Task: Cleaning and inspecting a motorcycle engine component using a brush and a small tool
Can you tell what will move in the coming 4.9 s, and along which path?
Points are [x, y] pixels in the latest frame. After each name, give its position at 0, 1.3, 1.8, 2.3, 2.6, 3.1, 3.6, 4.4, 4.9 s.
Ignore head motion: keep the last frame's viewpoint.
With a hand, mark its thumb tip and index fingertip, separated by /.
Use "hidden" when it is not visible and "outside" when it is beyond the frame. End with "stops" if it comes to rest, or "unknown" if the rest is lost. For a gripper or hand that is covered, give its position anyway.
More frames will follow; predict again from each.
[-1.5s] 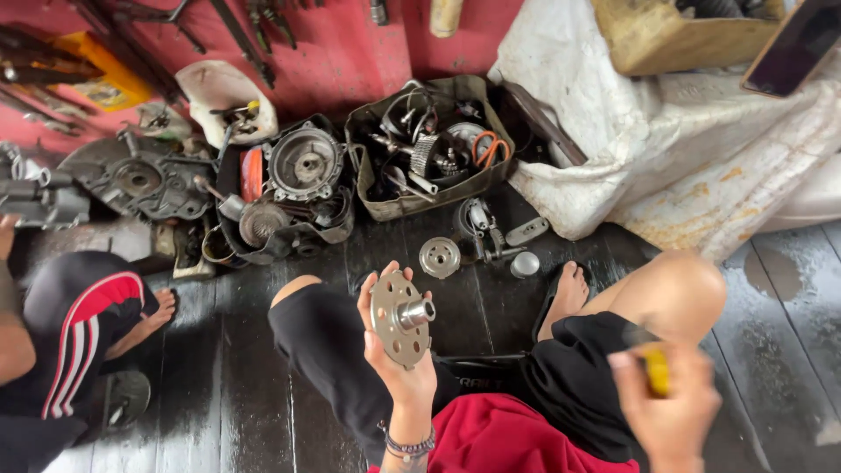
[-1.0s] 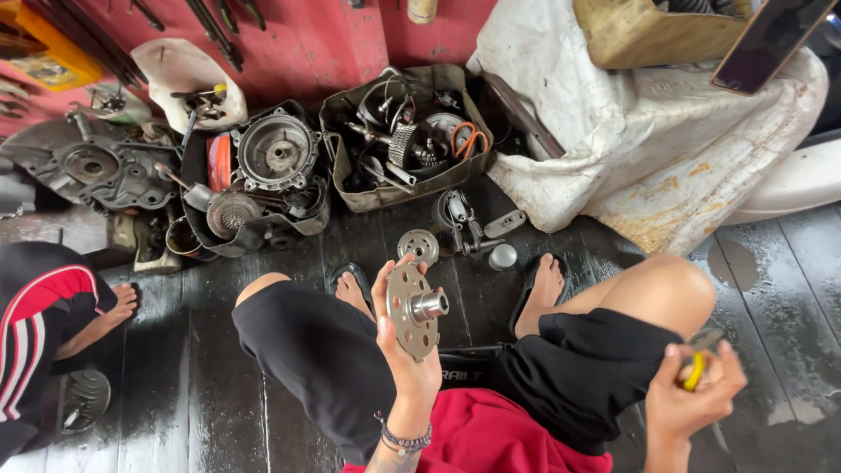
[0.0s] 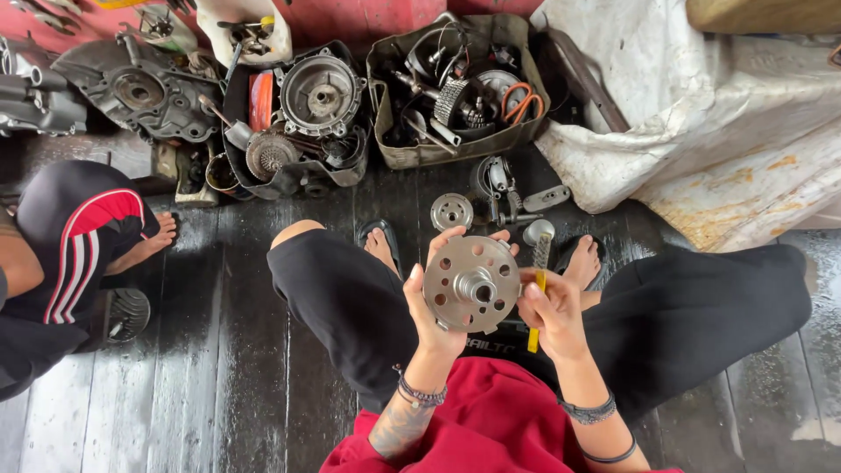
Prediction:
perforated metal disc with hub: [472, 284] [505, 283] [488, 304] [490, 298] [490, 298] [473, 310] [490, 316] [513, 325] [509, 328]
yellow-handled wire brush: [539, 292] [557, 304] [541, 325] [542, 317] [540, 321] [525, 336] [531, 314] [565, 305] [559, 305]
left hand: [412, 264]/[465, 230] [310, 212]/[303, 214] unknown
right hand: [528, 285]/[515, 280] [548, 297]/[545, 296] [528, 315]/[524, 311] [531, 309]/[527, 307] [531, 313]/[528, 305] [513, 328]/[502, 330] [526, 309]/[522, 307] [540, 318]/[541, 318] [536, 321]/[536, 326]

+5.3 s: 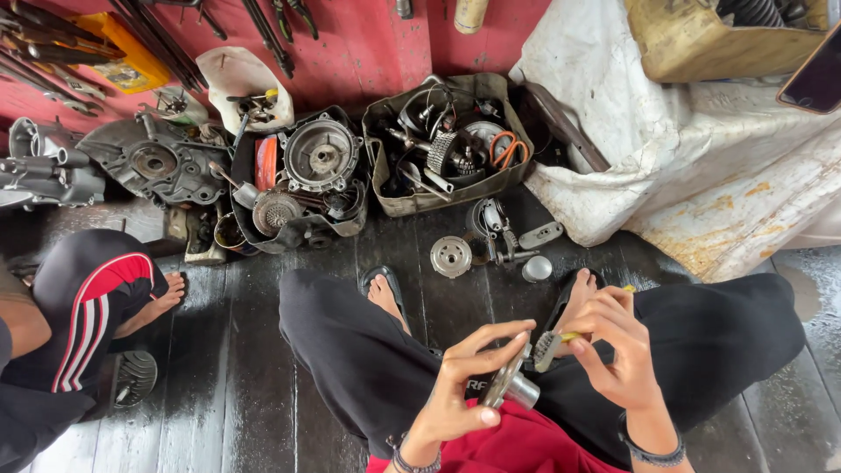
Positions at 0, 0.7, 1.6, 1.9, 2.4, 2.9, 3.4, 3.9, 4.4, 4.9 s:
perforated metal disc with hub: [510, 377] [511, 363] [509, 347] [509, 351] [500, 352] [505, 361] [482, 363] [480, 343] [492, 356] [495, 359]
yellow-handled wire brush: [583, 328] [700, 359] [553, 346] [557, 358] [555, 355] [554, 339] [540, 334] [543, 313] [565, 310] [564, 320]
left hand: [494, 416]/[529, 338] [494, 390]/[525, 319] [489, 342]/[538, 311] [491, 354]/[537, 318] [479, 362]/[522, 320] [483, 379]/[521, 322] [457, 396]/[496, 327] [454, 342]/[508, 312] [479, 388]/[511, 330] [478, 402]/[511, 340]
right hand: [570, 334]/[565, 339] [729, 340]/[692, 318] [545, 349]/[543, 346] [547, 355]/[549, 356] [540, 351]/[544, 349] [531, 345]/[536, 351] [518, 340]/[522, 351] [524, 322]/[521, 319] [546, 327]/[546, 337] [543, 344]/[542, 354]

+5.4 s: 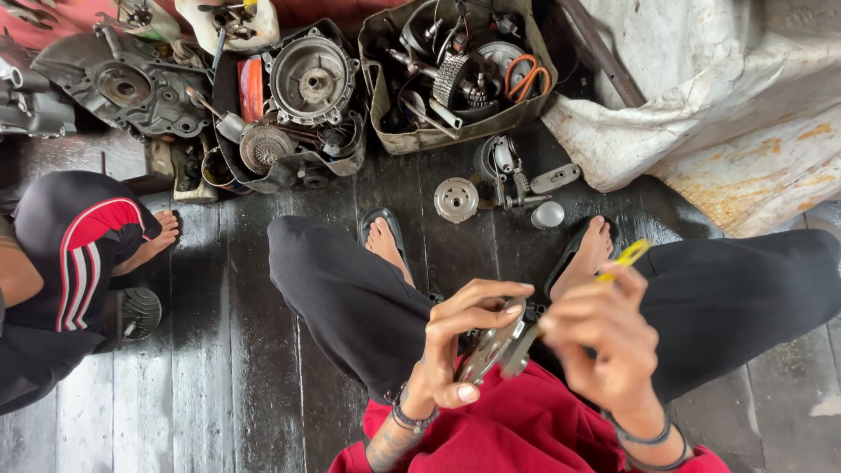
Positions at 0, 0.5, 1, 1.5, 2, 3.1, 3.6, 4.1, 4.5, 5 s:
perforated metal disc with hub: [491, 342] [473, 333] [478, 343] [480, 328] [488, 321] [485, 289] [478, 296] [482, 304] stops
yellow-handled wire brush: [573, 302] [583, 305] [535, 348] [529, 322] [580, 267] [518, 324] [518, 342] [527, 353] [521, 360] [521, 351]
left hand: [472, 390]/[512, 318] [413, 341]/[487, 304] [433, 375]/[489, 315] [442, 340]/[490, 305] [458, 337]/[508, 289] [450, 309]/[481, 235] [458, 326]/[471, 249] [440, 322]/[474, 256] [432, 327]/[470, 248] [436, 315]/[474, 246]
right hand: [545, 328]/[542, 346] [587, 307]/[593, 298] [526, 338]/[530, 335] [519, 321]/[519, 323] [531, 294]/[532, 305] [505, 325]/[508, 327] [505, 332]/[509, 334] [503, 357]/[508, 356] [502, 359]/[509, 359] [501, 352]/[506, 351]

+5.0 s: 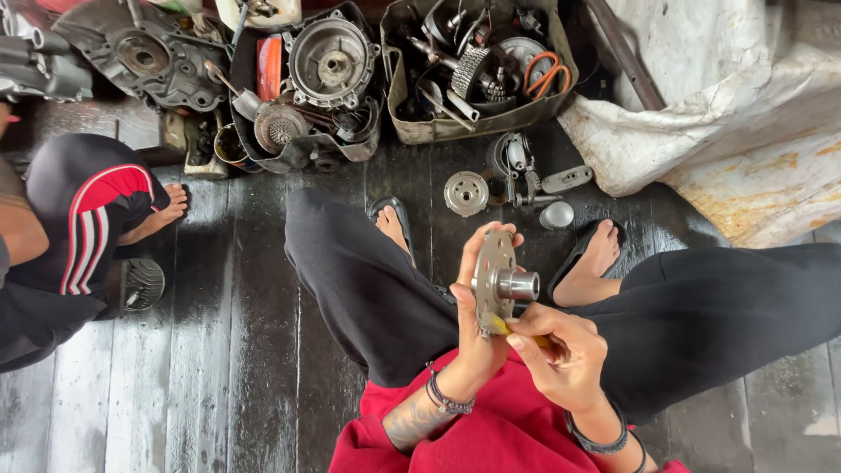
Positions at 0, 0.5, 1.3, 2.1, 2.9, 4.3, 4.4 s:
perforated metal disc with hub: [495, 282] [489, 280] [467, 273] [462, 279] [458, 278] [381, 304] [382, 304]
yellow-handled wire brush: [531, 336] [525, 336] [508, 329] [506, 338] [533, 331] [479, 268] [481, 295]
left hand: [452, 291]/[491, 228] [446, 283]/[481, 228] [422, 280]/[462, 220] [419, 282]/[463, 226] [408, 278]/[463, 220] [344, 324]/[381, 246] [346, 330]/[384, 248]
right hand: [511, 335]/[515, 336] [506, 332]/[509, 332] [490, 320]/[495, 325] [490, 328]/[494, 335] [504, 323]/[507, 334] [457, 297]/[474, 313] [453, 308]/[466, 325]

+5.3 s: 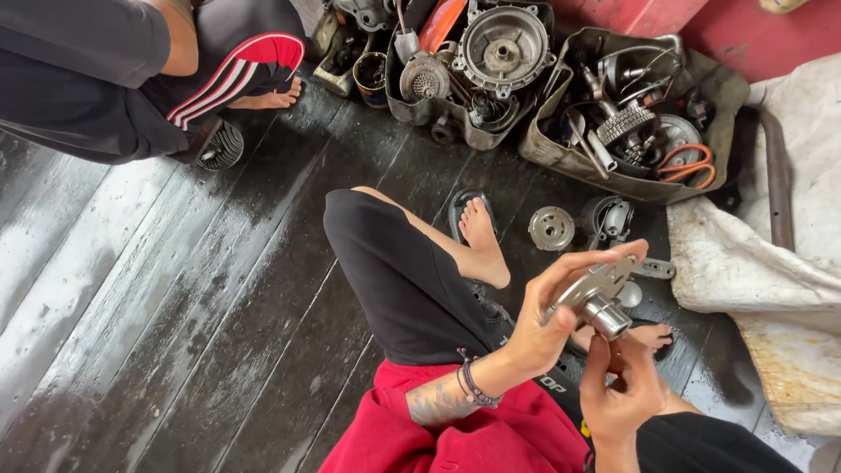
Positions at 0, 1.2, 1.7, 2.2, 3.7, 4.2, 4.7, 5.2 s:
perforated metal disc with hub: [591, 294] [563, 304] [604, 326] [553, 310] [574, 312] [595, 331] [600, 332] [600, 348]
yellow-handled wire brush: [601, 361] [593, 354] [630, 362] [583, 361] [603, 310] [632, 325] [651, 323] [645, 340]
left hand: [572, 324]/[618, 265] [529, 351]/[591, 277] [559, 355]/[630, 296] [489, 338]/[565, 285] [554, 350]/[601, 280] [588, 374]/[641, 299] [599, 356]/[641, 295] [616, 391]/[654, 317]
right hand: [609, 334]/[611, 345] [607, 333]/[617, 318] [645, 335]/[647, 329] [587, 342]/[592, 347] [611, 310]/[605, 301] [636, 327]/[633, 326] [639, 323]/[634, 335] [645, 338]/[646, 337]

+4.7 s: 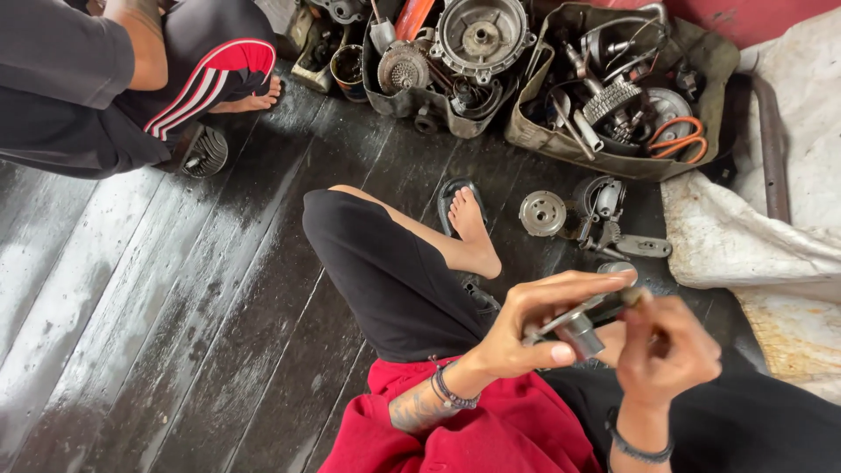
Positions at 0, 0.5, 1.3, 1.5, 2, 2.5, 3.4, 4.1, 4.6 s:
perforated metal disc with hub: [576, 319] [574, 335] [580, 335] [576, 329] [571, 334] [570, 345] [580, 333] [550, 299] [537, 299]
yellow-handled wire brush: [637, 304] [634, 320] [636, 322] [622, 315] [604, 317] [663, 333] [641, 326] [544, 341] [535, 345]
left hand: [572, 345]/[618, 278] [589, 379]/[630, 301] [573, 376]/[623, 293] [566, 372]/[617, 290] [560, 394]/[608, 298] [561, 410]/[615, 297] [527, 380]/[610, 297] [522, 316]/[545, 256] [504, 322]/[530, 267]
right hand: [625, 304]/[621, 316] [633, 318]/[635, 317] [626, 318]/[630, 313] [621, 310]/[625, 309] [607, 309]/[604, 317] [629, 349]/[586, 345] [607, 335]/[580, 330] [547, 332]/[547, 333] [533, 346]/[532, 347]

